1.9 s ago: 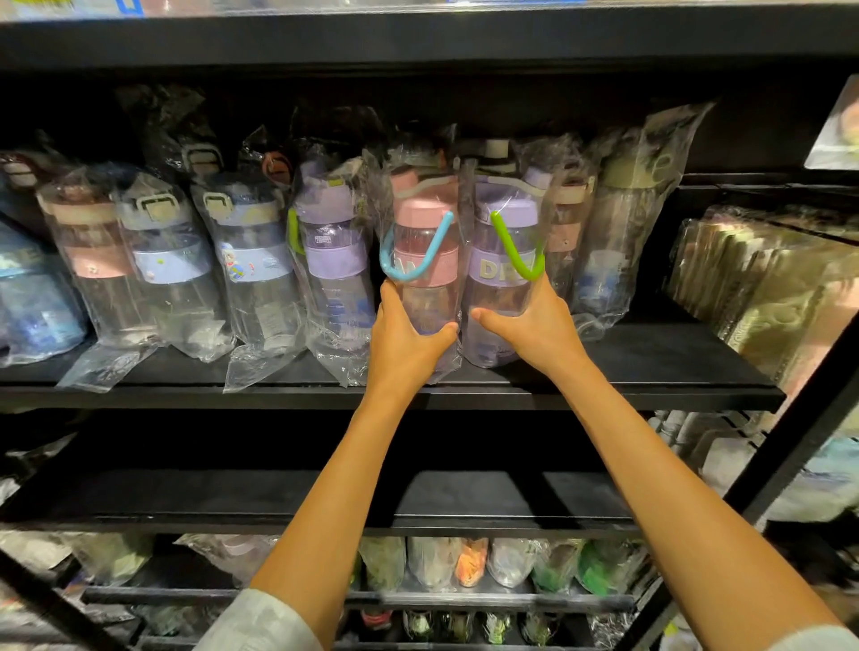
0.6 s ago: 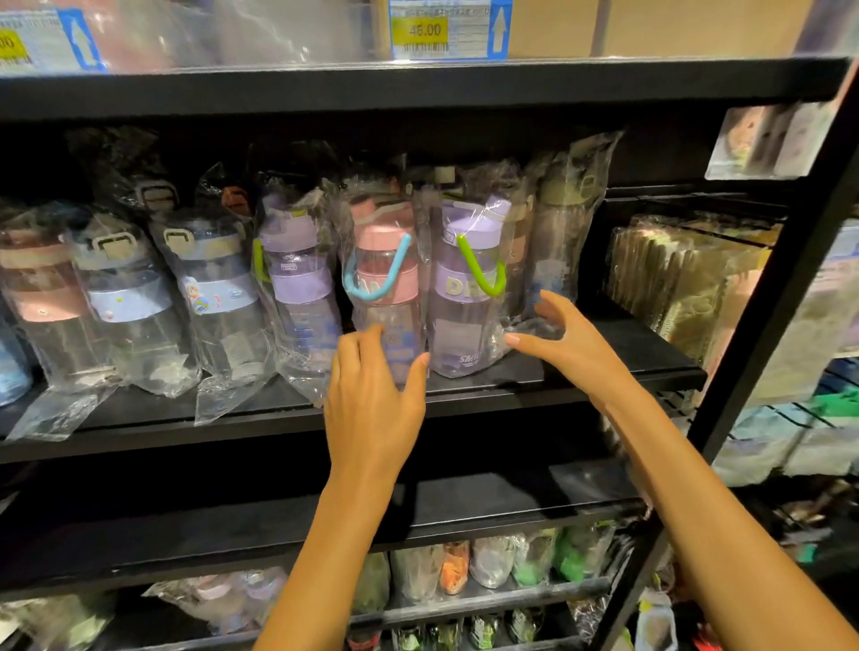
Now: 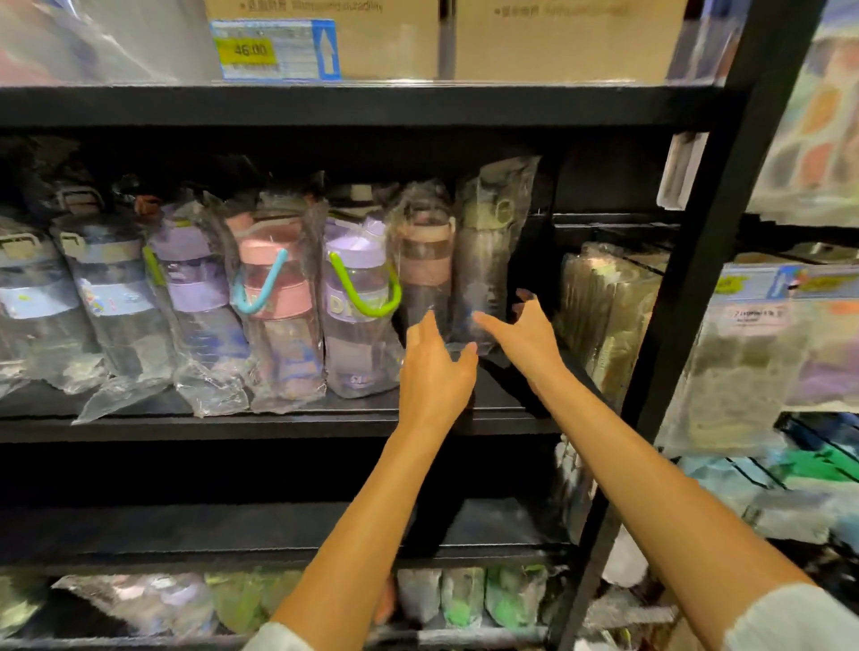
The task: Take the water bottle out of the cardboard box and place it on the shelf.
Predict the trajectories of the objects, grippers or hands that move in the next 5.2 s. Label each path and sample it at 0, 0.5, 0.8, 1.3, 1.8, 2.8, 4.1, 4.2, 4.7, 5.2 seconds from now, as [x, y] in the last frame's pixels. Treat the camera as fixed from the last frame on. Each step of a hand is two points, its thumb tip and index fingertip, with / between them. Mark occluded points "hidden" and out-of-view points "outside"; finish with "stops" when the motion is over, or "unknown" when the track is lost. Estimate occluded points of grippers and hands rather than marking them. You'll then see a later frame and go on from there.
peach cartoon bottle: [427, 275] [430, 272] [428, 271] [435, 275] [468, 285] [462, 307] stops
clear bottle with olive green lid: [483, 266] [488, 258] [486, 257] [494, 262] [523, 276] [532, 302] [511, 330] stops
left hand: [472, 342]/[432, 308] [453, 312]/[443, 313] [447, 309]/[441, 318] [451, 289]/[417, 280] [486, 314]/[469, 323] [504, 334]/[435, 305] [164, 553]/[142, 520] [101, 556]/[77, 522] [75, 395]/[50, 372] [140, 324]/[82, 295]
right hand: [474, 308]/[521, 290] [465, 299]/[501, 274] [453, 297]/[492, 273] [463, 296]/[494, 278] [502, 311]/[530, 285] [499, 334]/[544, 295] [257, 513]/[317, 446] [186, 515]/[253, 444] [106, 359]/[187, 325] [166, 320]/[250, 297]

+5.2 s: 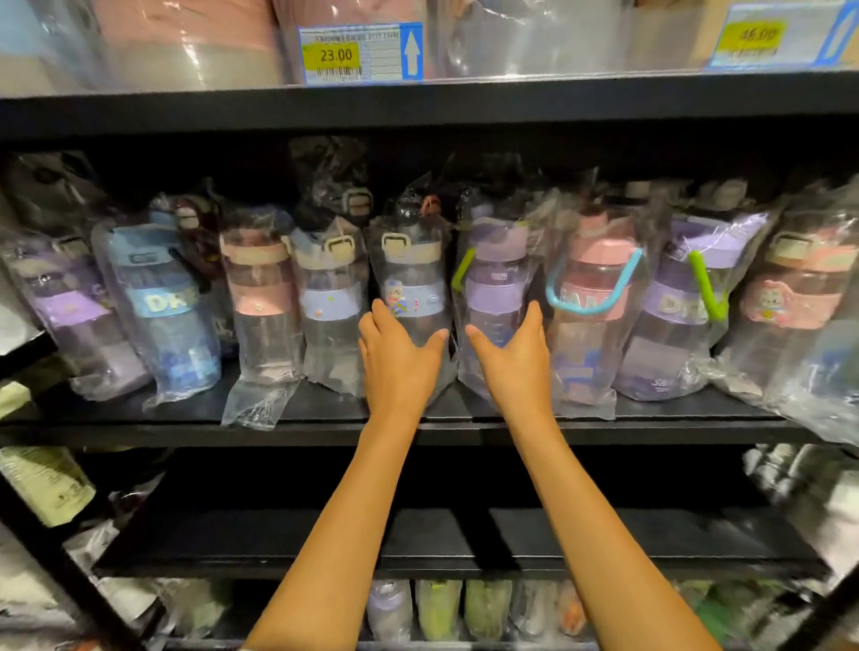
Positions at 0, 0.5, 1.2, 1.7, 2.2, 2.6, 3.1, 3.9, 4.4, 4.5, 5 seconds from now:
clear bottle with pink band: [263, 305] [263, 305] [263, 305] [263, 305] [263, 305] [263, 305] [264, 302] [249, 322] [238, 320] stops
clear bottle with pale blue band: [331, 307] [331, 307] [331, 307] [331, 307] [331, 307] [331, 307] [326, 304] [310, 325] stops
left hand: [442, 326]/[372, 297] [442, 324]/[385, 298] [441, 340]/[383, 301] [424, 331]/[366, 299] [253, 349]/[218, 326] [266, 335]/[217, 304] [284, 341]/[254, 326] [268, 363]/[231, 321] [200, 362]/[177, 332] [153, 364]/[138, 348] [64, 343]/[19, 322]
right hand: [470, 322]/[536, 298] [461, 328]/[516, 302] [464, 344]/[517, 310] [468, 347]/[525, 312] [354, 374]/[392, 340] [277, 318]/[359, 289] [289, 321]/[346, 306] [265, 344]/[341, 296] [242, 356]/[299, 301] [200, 357]/[238, 311] [77, 337]/[185, 295]

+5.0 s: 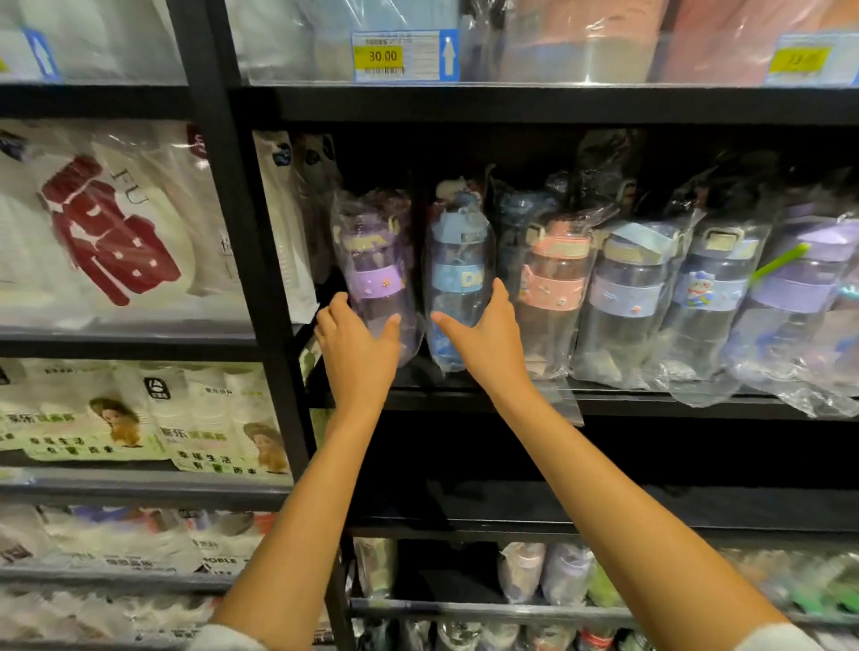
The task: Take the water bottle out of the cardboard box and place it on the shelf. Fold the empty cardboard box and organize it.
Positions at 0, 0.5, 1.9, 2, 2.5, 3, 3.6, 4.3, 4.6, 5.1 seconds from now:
left hand: [395, 313]/[345, 293] [411, 303]/[365, 284] [388, 342]/[324, 305] [383, 360]/[329, 322] outside outside outside outside outside outside
right hand: [431, 307]/[495, 273] [428, 305]/[471, 286] [435, 339]/[472, 318] [447, 360]/[468, 343] outside/[416, 591] outside outside outside outside outside

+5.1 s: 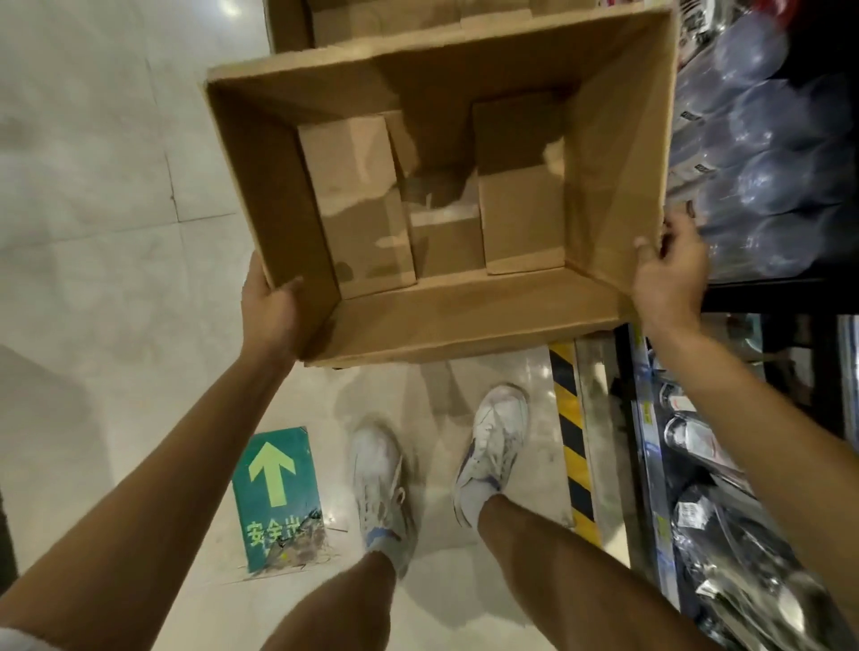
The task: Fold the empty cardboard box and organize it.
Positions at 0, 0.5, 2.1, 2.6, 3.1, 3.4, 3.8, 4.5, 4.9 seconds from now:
brown cardboard box: [450, 195] [418, 272] hidden [401, 385] [342, 400] [327, 444] [321, 461] [380, 439] [396, 442]
left hand: [294, 280]/[283, 240] [264, 329]/[253, 299] unknown
right hand: [641, 237]/[641, 212] [559, 353]/[576, 332] unknown

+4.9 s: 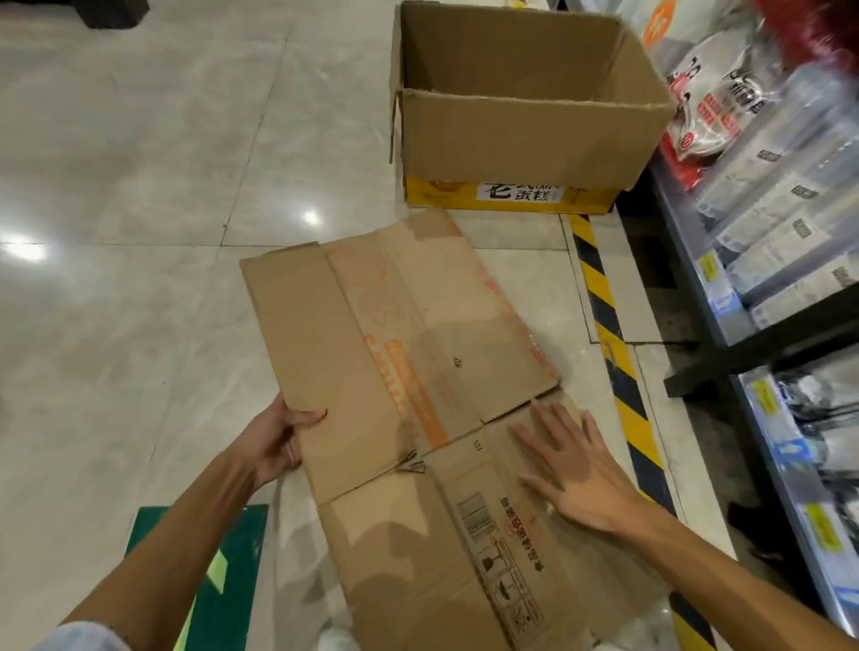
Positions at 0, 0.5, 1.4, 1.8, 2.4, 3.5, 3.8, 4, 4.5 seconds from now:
brown cardboard box: [436, 443] [484, 364] [578, 611] stops
yellow printed cardboard box: [523, 110] [523, 110] [533, 83] [517, 31] [456, 277] [448, 345] [449, 342] [462, 309] [545, 268]
left hand: [328, 414]/[328, 381] [342, 305]/[319, 311] [485, 113]/[474, 103] [447, 72]/[426, 60] [356, 325]/[348, 311] [301, 303]/[298, 290] [312, 345]/[316, 314] [289, 315]/[306, 283] [312, 276]/[323, 232]
right hand: [522, 467]/[516, 416] [534, 431]/[542, 403] [496, 415]/[502, 370] [502, 406]/[503, 374] [685, 257]/[664, 235] [673, 274]/[695, 259] [559, 303]/[553, 268] [625, 294]/[596, 261] [775, 287]/[720, 193]

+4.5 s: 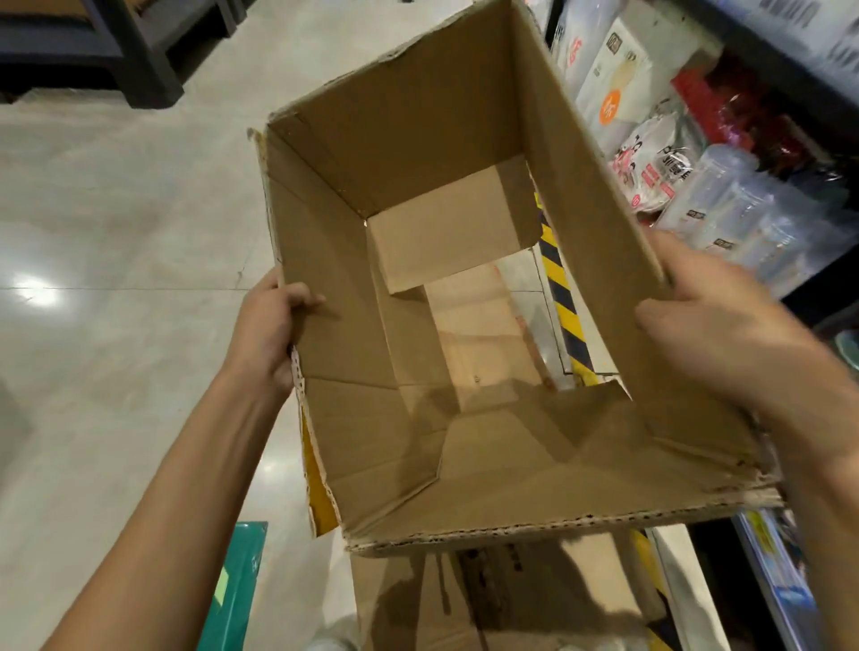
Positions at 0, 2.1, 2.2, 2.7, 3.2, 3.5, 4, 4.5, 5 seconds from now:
yellow printed cardboard box: [476, 302] [382, 355] [376, 351] [357, 341] [327, 341] [374, 356] [412, 440] [413, 500] [444, 446]
left hand: [315, 311]/[324, 278] [346, 341]/[345, 294] [330, 330]/[332, 286] [276, 335]/[284, 292] [260, 364]/[263, 311] [346, 387]/[350, 329] [386, 483]/[385, 415] [307, 491]/[274, 499] [346, 415]/[348, 410]
right hand: [639, 314]/[596, 250] [531, 463]/[503, 462] [516, 507]/[480, 514] [479, 323]/[461, 315] [400, 217]/[405, 200] [438, 230]/[425, 247] [486, 357]/[483, 353] [504, 464]/[516, 454] [540, 408]/[552, 389]

